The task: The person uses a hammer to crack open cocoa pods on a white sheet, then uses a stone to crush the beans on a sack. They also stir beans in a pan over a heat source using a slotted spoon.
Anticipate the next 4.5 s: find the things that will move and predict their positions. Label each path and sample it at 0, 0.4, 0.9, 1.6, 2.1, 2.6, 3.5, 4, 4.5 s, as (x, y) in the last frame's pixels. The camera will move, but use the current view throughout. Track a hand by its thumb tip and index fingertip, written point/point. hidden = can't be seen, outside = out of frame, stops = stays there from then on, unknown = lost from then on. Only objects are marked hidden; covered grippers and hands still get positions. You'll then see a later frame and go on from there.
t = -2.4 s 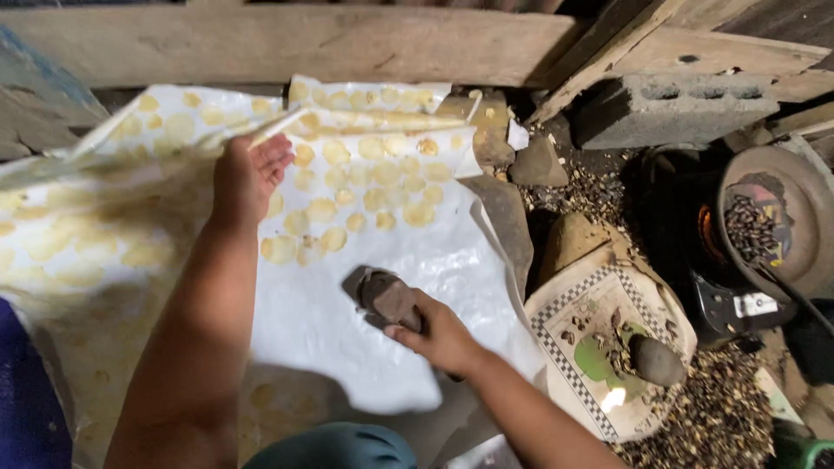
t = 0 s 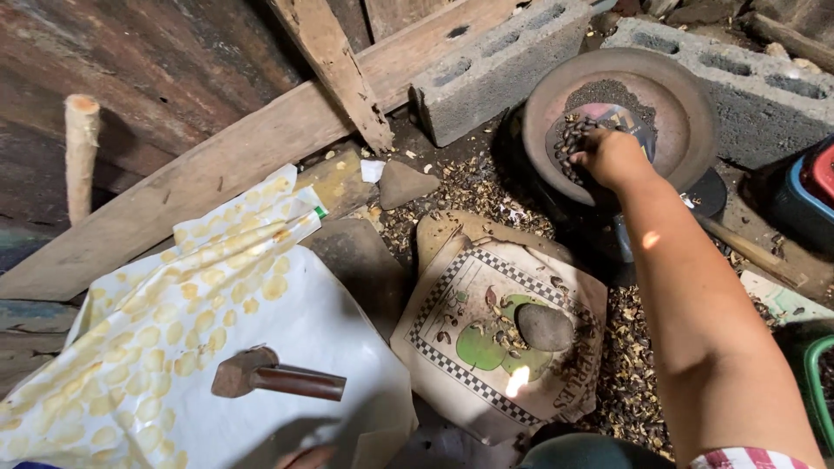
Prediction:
round grey pounding stone: (545, 327) (545, 327) (532, 332) (516, 326) (519, 319) (488, 329) (501, 312) (484, 323) (491, 316)
handful of roasted beans: (582, 146) (497, 252) hidden hidden hidden hidden (454, 322) hidden hidden
left hand: outside/(344, 438) (439, 275)/(471, 270) (481, 333)/(486, 319) (496, 337)/(488, 324) (475, 329)/(474, 320) (461, 333)/(461, 317) (455, 328)/(455, 313) (464, 332)/(458, 312) (456, 326)/(453, 317)
right hand: (577, 156)/(588, 153) (514, 245)/(506, 236) (521, 359)/(504, 319) (511, 340)/(519, 305) (507, 333)/(521, 309) (483, 344)/(481, 312) (489, 328)/(495, 301) (481, 348)/(476, 316) (490, 339)/(492, 309)

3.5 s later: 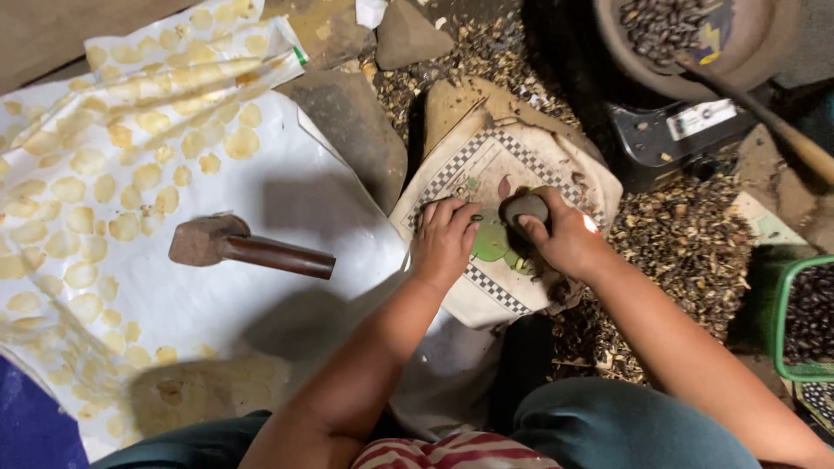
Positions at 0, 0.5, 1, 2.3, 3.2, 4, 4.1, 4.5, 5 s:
round grey pounding stone: (525, 212) (510, 222) (513, 215) (498, 194) (486, 191) (515, 211) (508, 218) (511, 198) (485, 204)
handful of roasted beans: (476, 218) hidden hidden (451, 235) (456, 227) (476, 216) (478, 215) (491, 228) (491, 228)
left hand: (475, 224)/(478, 208) (484, 230)/(482, 207) (478, 222)/(476, 212) (457, 245)/(451, 218) (459, 234)/(460, 224) (475, 221)/(476, 209) (471, 216)/(477, 207) (449, 224)/(451, 203) (448, 237)/(450, 230)
right hand: (519, 227)/(526, 199) (510, 246)/(510, 212) (516, 238)/(521, 207) (497, 212)/(502, 171) (486, 216)/(489, 190) (516, 229)/(520, 195) (509, 233)/(513, 198) (519, 225)/(515, 191) (481, 230)/(469, 208)

